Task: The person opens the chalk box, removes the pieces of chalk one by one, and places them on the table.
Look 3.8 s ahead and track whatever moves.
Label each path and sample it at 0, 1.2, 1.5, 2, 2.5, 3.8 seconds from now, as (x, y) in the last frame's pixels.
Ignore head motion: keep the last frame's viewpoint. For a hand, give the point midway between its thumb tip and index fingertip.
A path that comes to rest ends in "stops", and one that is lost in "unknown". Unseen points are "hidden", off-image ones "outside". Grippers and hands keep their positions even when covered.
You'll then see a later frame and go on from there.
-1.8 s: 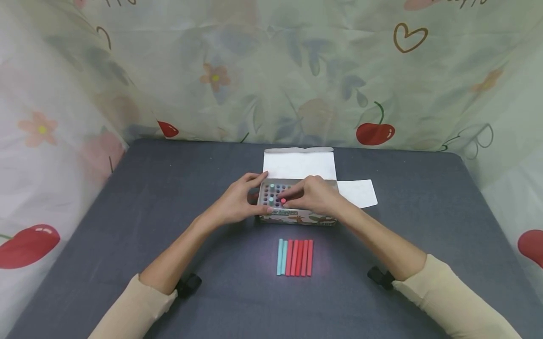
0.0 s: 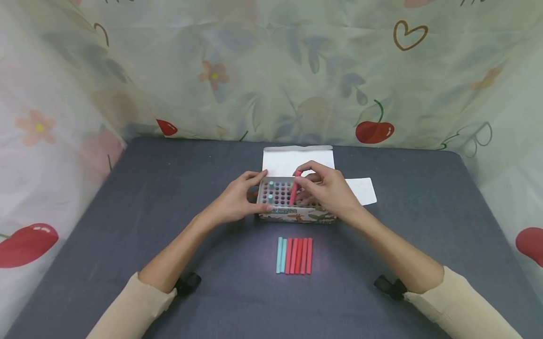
red chalk stick: (294, 188) (320, 223) (320, 234) (319, 248) (316, 254) (315, 256)
right hand: (293, 180) (316, 210) (316, 220) (316, 232) (313, 237) (299, 217)

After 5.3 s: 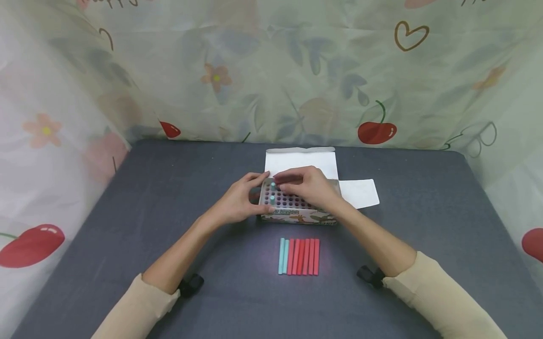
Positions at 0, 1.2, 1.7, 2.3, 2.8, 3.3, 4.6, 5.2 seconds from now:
light blue chalk stick: (273, 186) (273, 185) (274, 184) (276, 177) (284, 180) (301, 190) (324, 234) (324, 251)
right hand: (277, 183) (273, 185) (273, 181) (278, 170) (284, 172) (299, 177) (321, 217) (323, 233)

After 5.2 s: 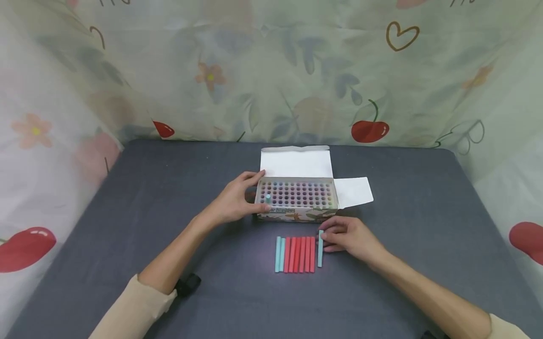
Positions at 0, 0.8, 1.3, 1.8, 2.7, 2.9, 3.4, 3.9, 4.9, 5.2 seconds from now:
light blue chalk stick: (268, 198) (268, 198) (268, 198) (268, 198) (268, 198) (268, 198) (267, 199) (267, 199) (269, 191) (270, 187)
right hand: (319, 231) (317, 235) (309, 224) (295, 207) (278, 192) (274, 192) (268, 200) (267, 200) (268, 187) (270, 179)

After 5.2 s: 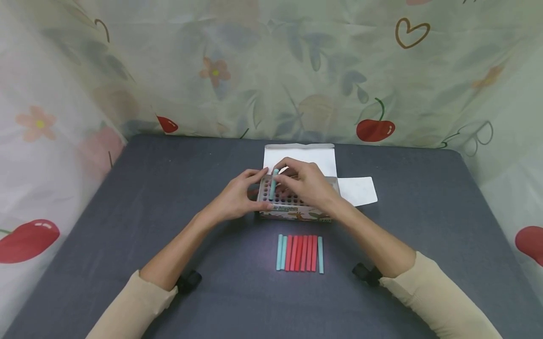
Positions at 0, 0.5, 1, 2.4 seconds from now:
light blue chalk stick: (273, 185) (291, 186) (313, 200) (331, 249)
right hand: (274, 177) (289, 174) (309, 186) (327, 232)

